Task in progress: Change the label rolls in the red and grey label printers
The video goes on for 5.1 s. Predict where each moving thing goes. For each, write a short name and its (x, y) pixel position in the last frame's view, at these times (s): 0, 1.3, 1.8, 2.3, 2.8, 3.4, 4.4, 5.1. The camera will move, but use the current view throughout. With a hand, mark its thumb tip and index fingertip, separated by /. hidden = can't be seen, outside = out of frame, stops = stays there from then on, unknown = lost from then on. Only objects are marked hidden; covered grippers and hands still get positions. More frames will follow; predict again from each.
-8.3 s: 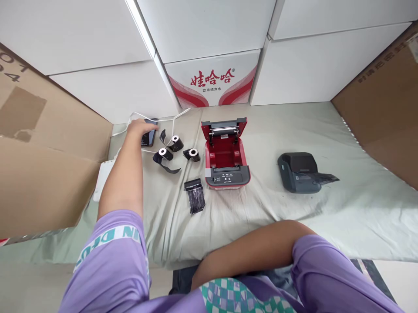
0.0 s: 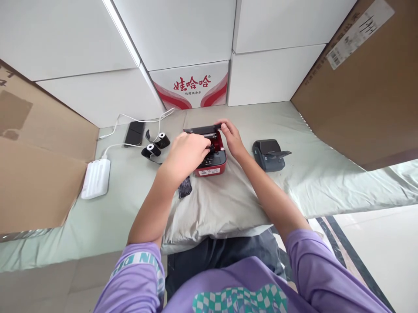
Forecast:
grey label printer: (268, 156) (268, 156) (268, 156) (268, 156) (268, 156) (265, 153) (256, 158) (257, 156)
left hand: (206, 148)/(206, 153) (204, 153)/(204, 157) (205, 147)/(205, 153) (198, 152)/(192, 148) (198, 152)/(190, 144) (215, 146)/(215, 143) (242, 175)/(244, 159) (245, 164)/(253, 146)
right hand: (221, 125)/(214, 126) (220, 143)/(218, 132) (221, 147)/(218, 129) (220, 147)/(217, 128) (220, 144)/(222, 127) (258, 159)/(284, 143) (248, 168)/(272, 144) (251, 167)/(268, 150)

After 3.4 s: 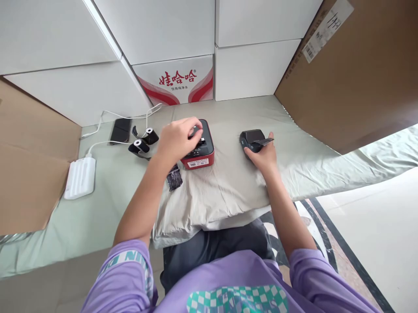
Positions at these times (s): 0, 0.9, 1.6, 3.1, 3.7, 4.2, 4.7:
grey label printer: (253, 143) (244, 148) (245, 146) (244, 144) (244, 147) (243, 148) (254, 146)
white label roll with dark tail: hidden hidden hidden (245, 139) (243, 139) (244, 139) (254, 137)
left hand: (202, 135)/(203, 133) (232, 165)/(233, 150) (233, 154)/(240, 136) (241, 143)/(240, 137) (239, 142)/(238, 136) (240, 142)/(240, 140) (247, 139)/(253, 134)
right hand: (246, 149)/(269, 133) (237, 158)/(258, 133) (240, 156)/(255, 140) (240, 156)/(254, 139) (240, 156)/(254, 139) (240, 156)/(254, 139) (242, 155)/(259, 138)

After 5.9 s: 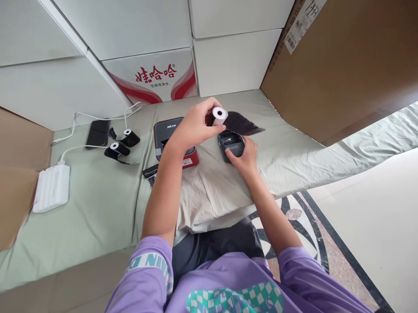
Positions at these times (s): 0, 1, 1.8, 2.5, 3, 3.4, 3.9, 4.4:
white label roll with dark tail: (219, 116) (85, 172) (103, 182) stops
thin black label roll with crinkled tail: (151, 174) (151, 174) (155, 178) (232, 141) (232, 136) (232, 137) hidden hidden
left hand: (222, 126)/(221, 116) (96, 173)/(94, 161) (154, 172)/(158, 162) (227, 136)/(232, 129) (227, 137)/(229, 134) (226, 132)/(228, 133) (223, 125)/(228, 120) (224, 142)/(225, 136)
right hand: (227, 151)/(238, 137) (230, 150)/(238, 136) (224, 155)/(237, 135) (223, 158)/(234, 134) (221, 157)/(246, 127) (220, 157)/(244, 128) stops

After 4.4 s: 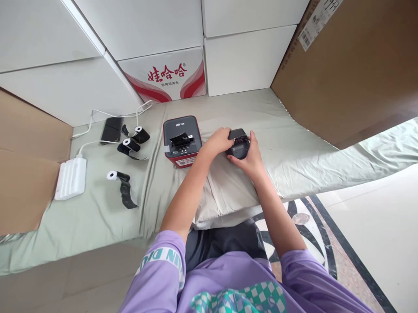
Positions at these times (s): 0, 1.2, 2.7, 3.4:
left hand: (231, 141)/(233, 136) (231, 137)/(230, 132) (234, 132)/(239, 119) (163, 151)/(167, 155)
right hand: (229, 157)/(250, 129) (230, 156)/(244, 135) (230, 150)/(252, 131) (212, 140)/(210, 132)

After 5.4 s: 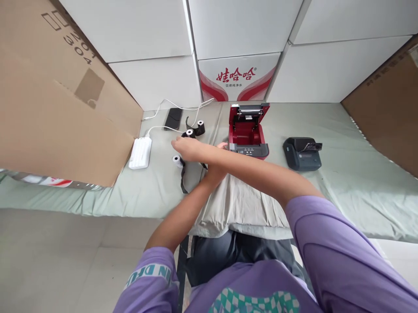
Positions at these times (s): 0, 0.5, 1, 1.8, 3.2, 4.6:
red label printer: (248, 139) (248, 139) (248, 139) (248, 139) (244, 144) (239, 144)
white label roll with dark tail: (178, 162) (205, 143) (246, 114) (244, 138) hidden hidden
left hand: (224, 153)/(226, 144) (227, 154)/(227, 143) (225, 155)/(228, 145) (223, 155)/(226, 146) (238, 138)/(240, 132) (279, 171)/(286, 150)
right hand: (185, 151)/(178, 150) (178, 162)/(175, 163) (239, 120)/(240, 105) (249, 136)/(243, 139) (250, 135)/(249, 119) (289, 159)/(323, 140)

